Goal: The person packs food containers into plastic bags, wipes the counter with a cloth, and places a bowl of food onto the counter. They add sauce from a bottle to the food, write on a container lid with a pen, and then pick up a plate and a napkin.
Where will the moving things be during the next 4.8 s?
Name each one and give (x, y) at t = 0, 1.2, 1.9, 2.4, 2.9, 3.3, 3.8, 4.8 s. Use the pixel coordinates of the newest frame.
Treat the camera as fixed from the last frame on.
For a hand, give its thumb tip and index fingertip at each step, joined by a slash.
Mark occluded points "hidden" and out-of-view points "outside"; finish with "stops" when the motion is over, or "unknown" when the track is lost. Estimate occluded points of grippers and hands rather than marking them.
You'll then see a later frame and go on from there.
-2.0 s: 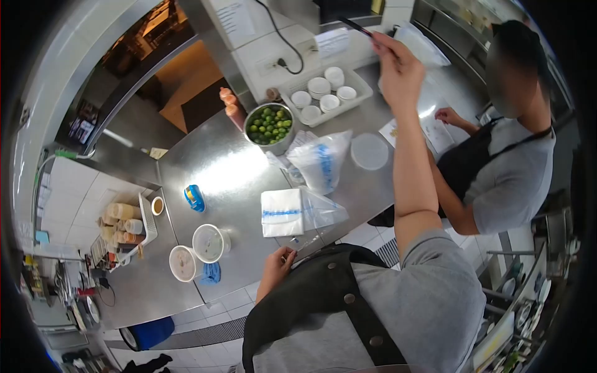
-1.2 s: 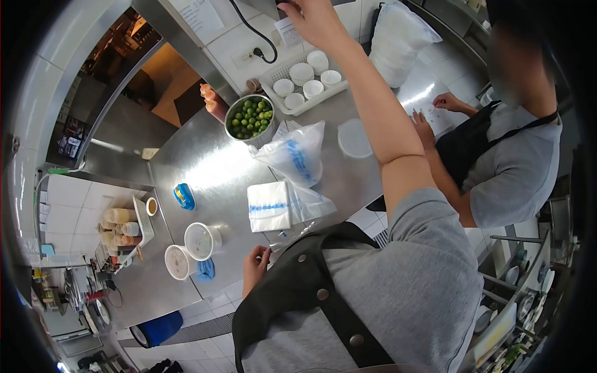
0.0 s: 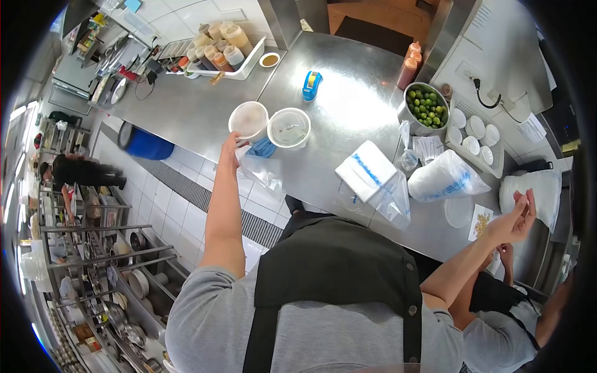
white lidded tub of pinkish food: (249, 121) (246, 120) (341, 135) (347, 133) stops
white lidded tub of greenish food: (289, 128) (303, 130) (350, 110) stops
thin clear plastic bag: (261, 173) (249, 177) (324, 184) (298, 186) (381, 205) (382, 224) (358, 238) (352, 226)
left hand: (239, 133)/(244, 137) (234, 136)/(243, 137) (329, 136)/(330, 137) (299, 137)/(297, 138) (386, 205)/(383, 198) (391, 216)/(389, 212) (372, 230)/(375, 226) (372, 221)/(371, 223)
right hand: (525, 198)/(530, 193) (318, 130)/(322, 136) (370, 119)/(370, 125) (346, 189)/(351, 180) (379, 212)/(379, 212) (400, 239)/(395, 238) (378, 251)/(368, 255) (380, 262)/(377, 260)

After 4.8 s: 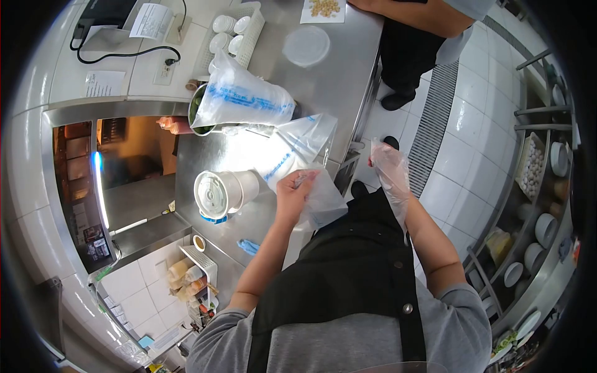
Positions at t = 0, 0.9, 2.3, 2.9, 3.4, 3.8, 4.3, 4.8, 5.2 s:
bundle of nested plastic bags with blue print: (243, 97) (243, 97) (243, 97) (243, 102) (224, 95) stops
thin clear plastic bag: (319, 200) (295, 152) (261, 115) (244, 103) (228, 97) hidden hidden hidden hidden
thin clear plastic bag: (392, 177) (355, 170) (328, 95) (314, 100) (305, 123) (330, 130) (316, 118) (300, 132) (296, 126)
left hand: (312, 175)/(317, 174) (307, 161)/(299, 163) (213, 111)/(215, 108) (244, 111)/(244, 114) (213, 113)/(213, 108) (289, 140)/(289, 120) (289, 134)/(290, 133) (265, 127)/(263, 127) (299, 124)/(295, 130)
right hand: (374, 150)/(372, 154) (287, 153)/(283, 147) (228, 73)/(238, 74) (264, 83)/(267, 83) (256, 107)/(252, 82) (288, 99)/(293, 96) (278, 95)/(278, 85) (292, 106)/(288, 104) (278, 91)/(288, 89)

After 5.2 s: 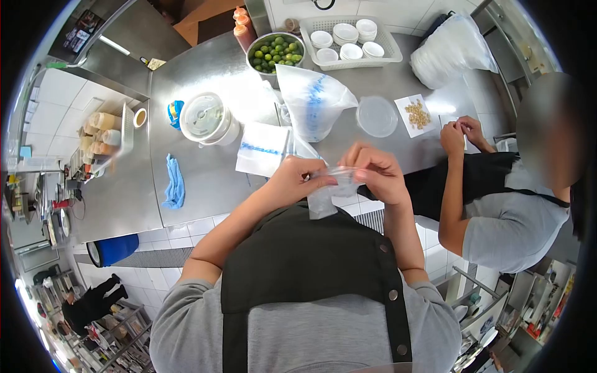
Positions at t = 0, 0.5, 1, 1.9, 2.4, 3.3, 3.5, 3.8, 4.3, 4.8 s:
blue cloth: (174, 184) (174, 184) (174, 184) (174, 184) (174, 184) (199, 176) (182, 181) (194, 177) stops
thin clear plastic bag: (329, 189) (306, 151) (324, 116) (318, 96) hidden hidden hidden hidden hidden hidden
thin clear plastic bag: hidden hidden hidden hidden hidden hidden hidden (276, 160) (307, 173) (308, 153)
left hand: (328, 182)/(321, 180) (290, 108)/(294, 115) (294, 90)/(296, 94) (293, 108)/(294, 93) (187, 181)/(179, 177) (184, 182)/(182, 176) (196, 176)/(193, 165) (257, 187)/(255, 166) (294, 160)/(298, 141) (285, 162)/(276, 135)
right hand: (355, 175)/(359, 177) (351, 105)/(352, 106) (339, 83)/(329, 84) (308, 117)/(328, 96) (305, 175)/(310, 159) (250, 167)/(257, 159) (310, 160)/(320, 156) (287, 163)/(292, 160) (309, 157)/(320, 153) (337, 135)/(341, 129)

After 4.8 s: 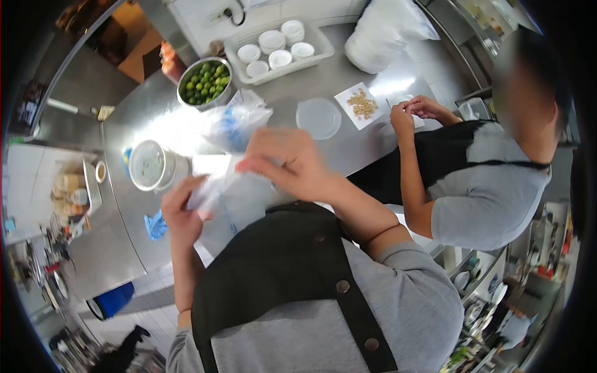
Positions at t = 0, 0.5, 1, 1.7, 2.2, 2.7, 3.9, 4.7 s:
thin clear plastic bag: (227, 194) (216, 192) (234, 192) (234, 206) (225, 199) (225, 150) (241, 128) hidden
thin clear plastic bag: hidden hidden hidden hidden hidden hidden (265, 189) (245, 196)
left hand: (210, 206)/(201, 180) (225, 191)/(208, 177) (212, 195)/(207, 166) (177, 213)/(195, 216) (202, 180)/(208, 185) (207, 121)/(208, 117) (229, 158)/(216, 131) (247, 219)/(239, 175)
right hand: (244, 173)/(248, 165) (217, 176)/(224, 166) (235, 167)/(221, 158) (249, 194)/(251, 193) (263, 166)/(269, 165) (254, 110)/(255, 112) (247, 148)/(256, 114) (246, 209)/(243, 198)

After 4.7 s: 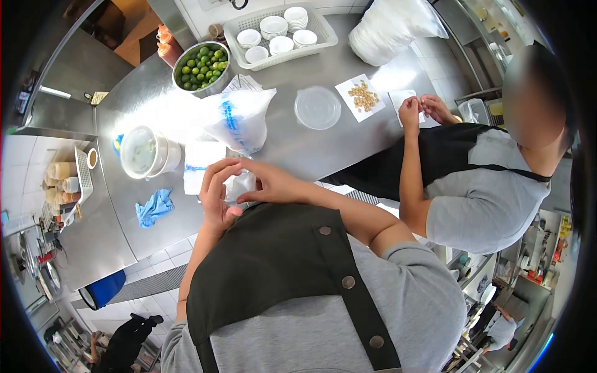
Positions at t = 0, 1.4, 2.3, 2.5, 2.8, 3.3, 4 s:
bundle of nested plastic bags with blue print: (236, 118) (236, 118) (236, 118) (236, 118) (236, 118) (236, 118) (239, 106)
thin clear plastic bag: (240, 186) (239, 197) (234, 218) (236, 201) (237, 164) (246, 107) (239, 106)
left hand: (241, 212)/(235, 165) (228, 189)/(215, 184) (192, 206)/(200, 210) (200, 181)/(207, 183) (196, 132)/(198, 129) (221, 110)/(224, 116) (214, 130)/(216, 107)
right hand: (240, 200)/(238, 189) (243, 184)/(249, 179) (268, 209)/(293, 196) (269, 199)/(290, 191) (264, 114)/(263, 115) (256, 102)/(252, 104) (240, 127)/(254, 99)

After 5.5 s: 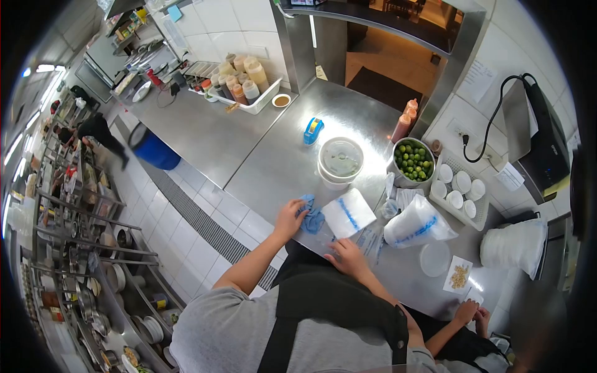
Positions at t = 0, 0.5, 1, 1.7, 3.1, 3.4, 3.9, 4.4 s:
blue cloth: (311, 215) (313, 215) (305, 208) (296, 197) stops
left hand: (309, 211)/(305, 207) (313, 220)/(311, 218) (298, 199)/(296, 198) (283, 122)/(284, 122) outside outside outside (264, 27)/(251, 12)
right hand: (329, 255)/(331, 246) (319, 225)/(319, 215) (342, 251)/(346, 249) (397, 362)/(403, 361) (323, 271)/(322, 271) (322, 270)/(321, 271) (325, 272)/(322, 273) (314, 289)/(311, 290)

